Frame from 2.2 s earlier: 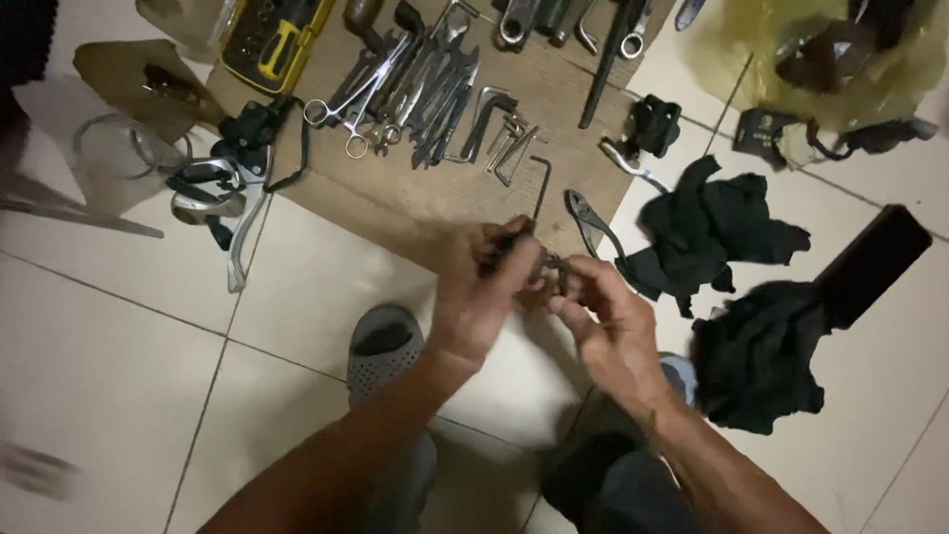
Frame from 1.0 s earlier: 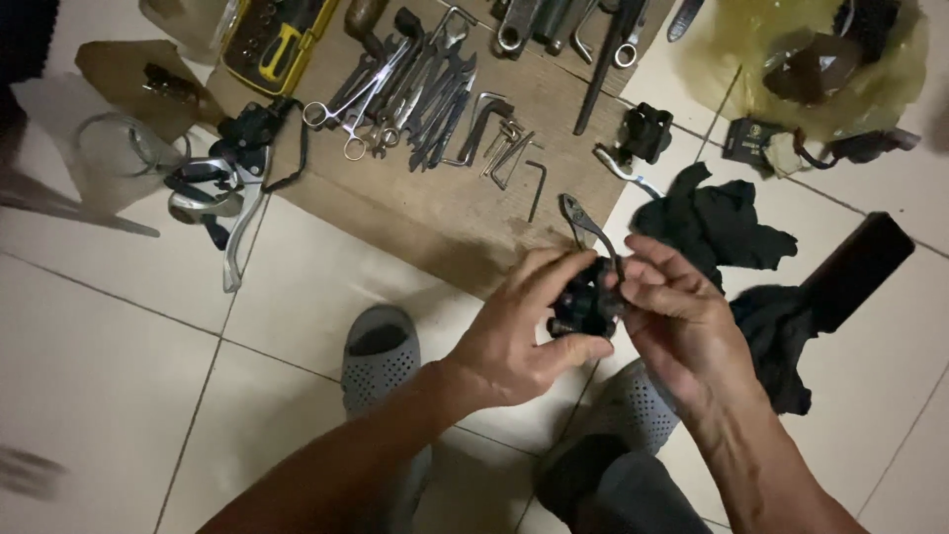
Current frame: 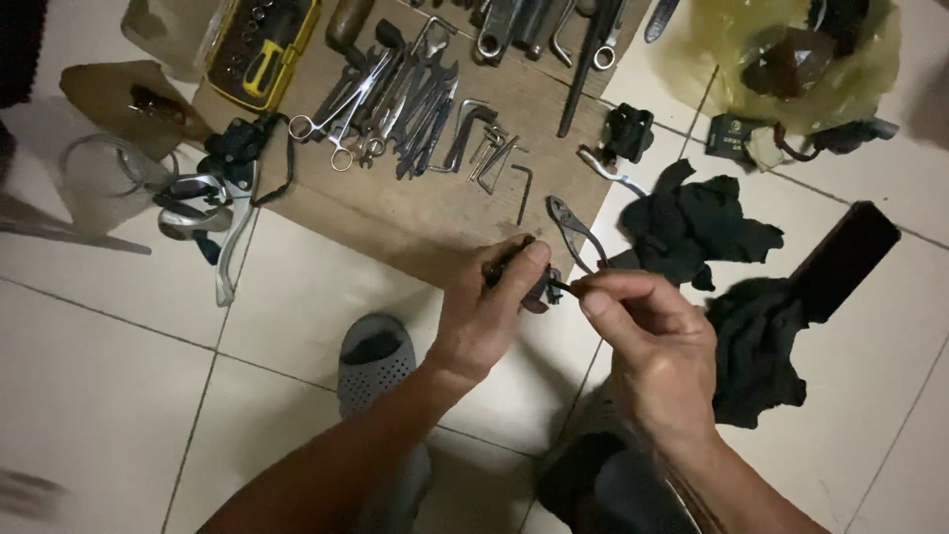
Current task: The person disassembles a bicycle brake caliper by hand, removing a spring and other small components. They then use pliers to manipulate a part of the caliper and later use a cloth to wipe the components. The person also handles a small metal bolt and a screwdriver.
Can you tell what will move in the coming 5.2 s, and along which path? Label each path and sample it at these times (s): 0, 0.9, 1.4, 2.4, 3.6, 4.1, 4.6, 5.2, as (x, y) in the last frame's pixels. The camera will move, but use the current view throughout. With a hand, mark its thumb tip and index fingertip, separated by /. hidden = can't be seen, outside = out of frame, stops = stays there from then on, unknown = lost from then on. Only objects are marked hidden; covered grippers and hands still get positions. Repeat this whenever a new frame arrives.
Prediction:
black brake caliper body: (525, 277) (534, 276) (551, 256) (525, 233) (517, 248) (521, 257) (504, 245) (508, 253)
short dark hex key: (569, 289) (577, 272) (604, 258) (564, 260) (560, 258) (562, 253) (538, 253) hidden
left hand: (538, 251)/(546, 279) (532, 239)/(553, 266) (568, 235)/(572, 202) (544, 191)/(532, 191) (521, 196)/(524, 212) (537, 214)/(540, 226) (507, 189)/(524, 213) (500, 191)/(532, 222)
right hand: (592, 304)/(593, 291) (592, 266)/(590, 248) (620, 231)/(608, 210) (559, 299)/(558, 274) (566, 284)/(563, 272) (580, 219)/(590, 186) (534, 298)/(518, 291) (545, 283)/(548, 259)

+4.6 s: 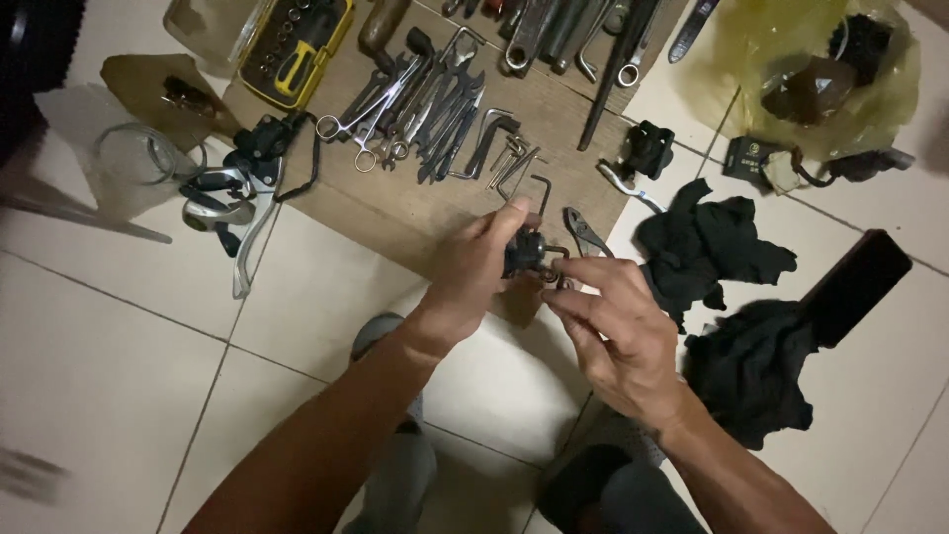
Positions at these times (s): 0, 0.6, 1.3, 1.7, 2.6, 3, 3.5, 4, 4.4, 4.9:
black brake caliper body: (523, 251) (528, 259) (515, 260) (521, 264) (497, 260) (494, 260) (495, 267) stops
short dark hex key: (564, 258) hidden hidden hidden (525, 282) stops
tiny metal screw: hidden hidden hidden hidden (560, 304) (560, 304) (566, 299) (550, 295) (539, 292) (525, 289)
left hand: (531, 196)/(543, 220) (525, 197)/(552, 229) (505, 209)/(527, 225) (517, 212)/(541, 232) (491, 209)/(512, 224) (488, 210)/(507, 228) (488, 215)/(508, 235) (489, 220)/(508, 237) (485, 227)/(508, 245) (481, 223)/(504, 239)
right hand: (554, 303)/(539, 295) (564, 289)/(568, 265) (534, 268)/(547, 243) (540, 270)/(545, 250) (583, 285)/(591, 253) (565, 312)/(569, 298) (567, 302)/(568, 304) (529, 318)/(532, 299) (530, 294)/(540, 290) (577, 283)/(590, 282)

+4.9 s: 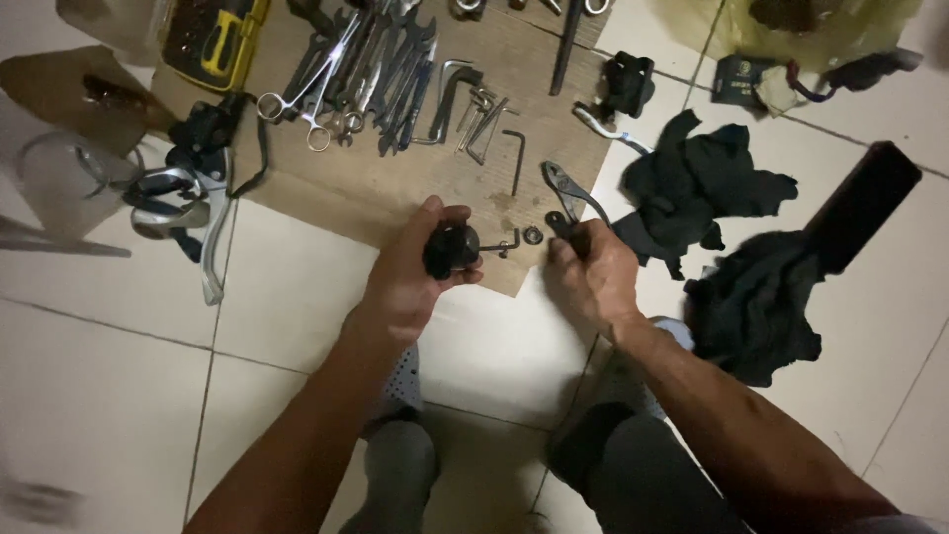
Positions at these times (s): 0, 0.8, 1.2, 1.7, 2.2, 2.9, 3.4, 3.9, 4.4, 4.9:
black brake caliper body: (451, 249) (460, 260) (461, 261) (472, 265) (475, 262) (480, 272) (482, 271) (478, 268) (481, 276) (483, 279)
ragged black cloth: (700, 187) (715, 185) (791, 168) (796, 156) (692, 211) (747, 192) (751, 185) (751, 185) (751, 185) (759, 148)
crumpled black cloth: (753, 307) (753, 307) (753, 307) (753, 307) (753, 307) (753, 307) (785, 325) (803, 353) (759, 323) (760, 237)
left hand: (433, 197)/(466, 211) (446, 208)/(477, 224) (450, 202)/(478, 219) (461, 209)/(488, 227) (467, 212)/(491, 238) (466, 230)/(486, 244) (465, 230)/(497, 240) (460, 226)/(492, 237) (466, 233)/(496, 247) (469, 240)/(496, 246)
right hand: (556, 246)/(570, 242) (666, 242)/(701, 204) (784, 216)/(816, 191) (766, 222)/(780, 213) (625, 322)/(638, 305) (800, 225)/(824, 219) (772, 361)/(817, 327) (853, 395)/(852, 364) (775, 345)/(776, 301) (758, 256)/(799, 218)

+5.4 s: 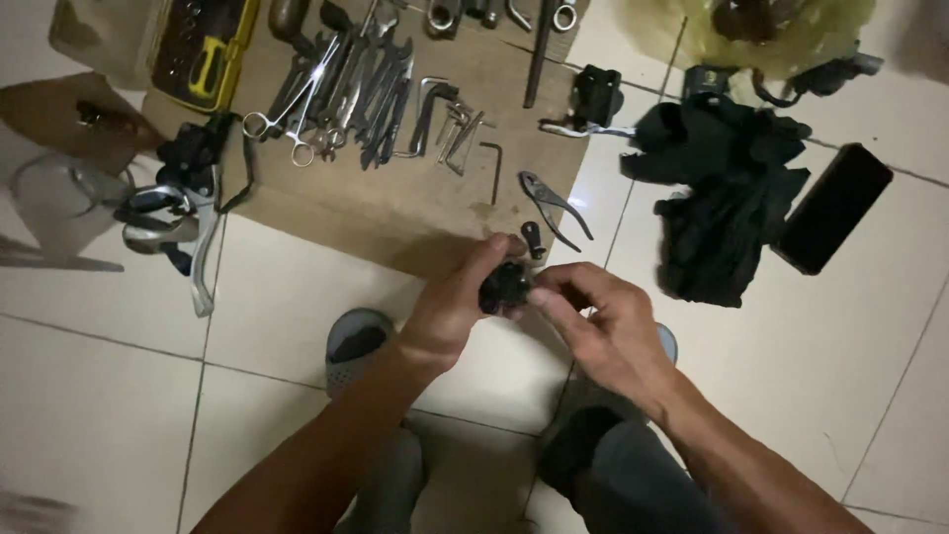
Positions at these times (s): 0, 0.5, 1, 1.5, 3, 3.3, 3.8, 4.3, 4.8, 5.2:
black brake caliper body: (504, 288) (506, 289) (503, 288) (503, 292) (490, 311) (480, 304) (442, 292) (428, 284) (427, 280) (444, 279)
small round brake pad: hidden hidden hidden hidden hidden (514, 298) (518, 289) (507, 263) (496, 237) (487, 216)
left hand: (493, 240)/(523, 251) (504, 249)/(523, 257) (499, 243)/(515, 249) (500, 249)/(516, 258) (487, 269)/(501, 281) (471, 258)/(493, 275) (424, 249)/(457, 256) (407, 244)/(442, 248) (405, 242)/(439, 247) (427, 241)/(455, 240)
right hand: (534, 296)/(535, 291) (525, 282)/(523, 280) (518, 290)/(519, 282) (512, 296)/(517, 270) (508, 308)/(510, 292) (526, 303)/(517, 282) (523, 287)/(514, 269) (507, 241)/(497, 208) (496, 232)/(489, 216) (473, 318)/(480, 266)

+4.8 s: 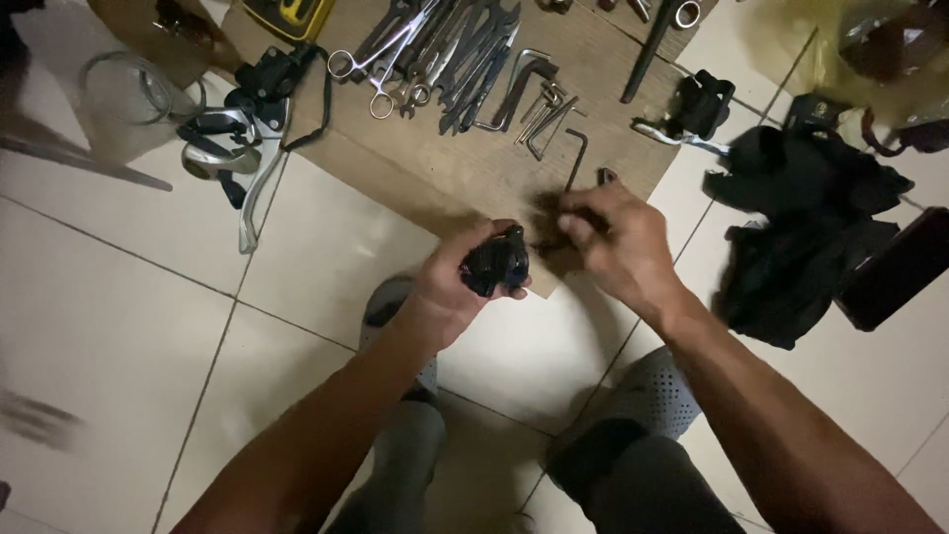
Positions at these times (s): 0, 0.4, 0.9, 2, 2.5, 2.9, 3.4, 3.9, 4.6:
black brake caliper body: (495, 263) (517, 266) (554, 264) (584, 262) (564, 266) (537, 309) (523, 287) (516, 256) (510, 253)
small round brake pad: (567, 227) (562, 204) stops
left hand: (481, 219)/(512, 230) (506, 223)/(536, 227) (521, 228)/(556, 209) (558, 263)/(555, 239) (552, 267)/(543, 232) (520, 316)/(514, 272) (514, 300)/(511, 246) (503, 261)/(500, 213) (499, 255)/(491, 214)
right hand: (567, 223)/(563, 205) (539, 311)/(557, 259) (567, 290)/(585, 242) (597, 277)/(590, 255) (578, 284)/(571, 254) (566, 310)/(550, 301) (543, 284)/(534, 272) (548, 251)/(533, 239) (540, 239)/(524, 225)

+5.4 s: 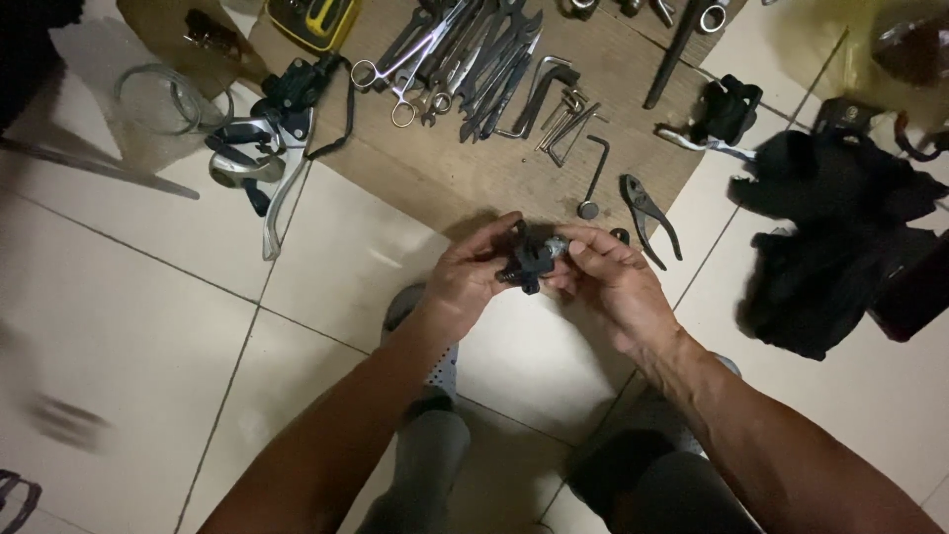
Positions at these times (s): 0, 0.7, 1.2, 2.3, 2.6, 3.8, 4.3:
black brake caliper body: (528, 260) (523, 266) (519, 268) (529, 298) stops
silver caliper piston bolt: (556, 246) (571, 248) (583, 248) (616, 283) (638, 293) (632, 298) (630, 302)
left hand: (506, 259)/(514, 215) (505, 261)/(517, 221) (503, 252)/(520, 221) (526, 294)/(536, 268) (507, 188)/(511, 178) (495, 98)/(505, 85) (480, 137)/(471, 115)
right hand: (577, 246)/(561, 228) (588, 246)/(566, 225) (604, 250)/(582, 229) (638, 287)/(616, 271) (659, 299)/(632, 280) (652, 302)/(628, 286) (652, 305)/(626, 291)

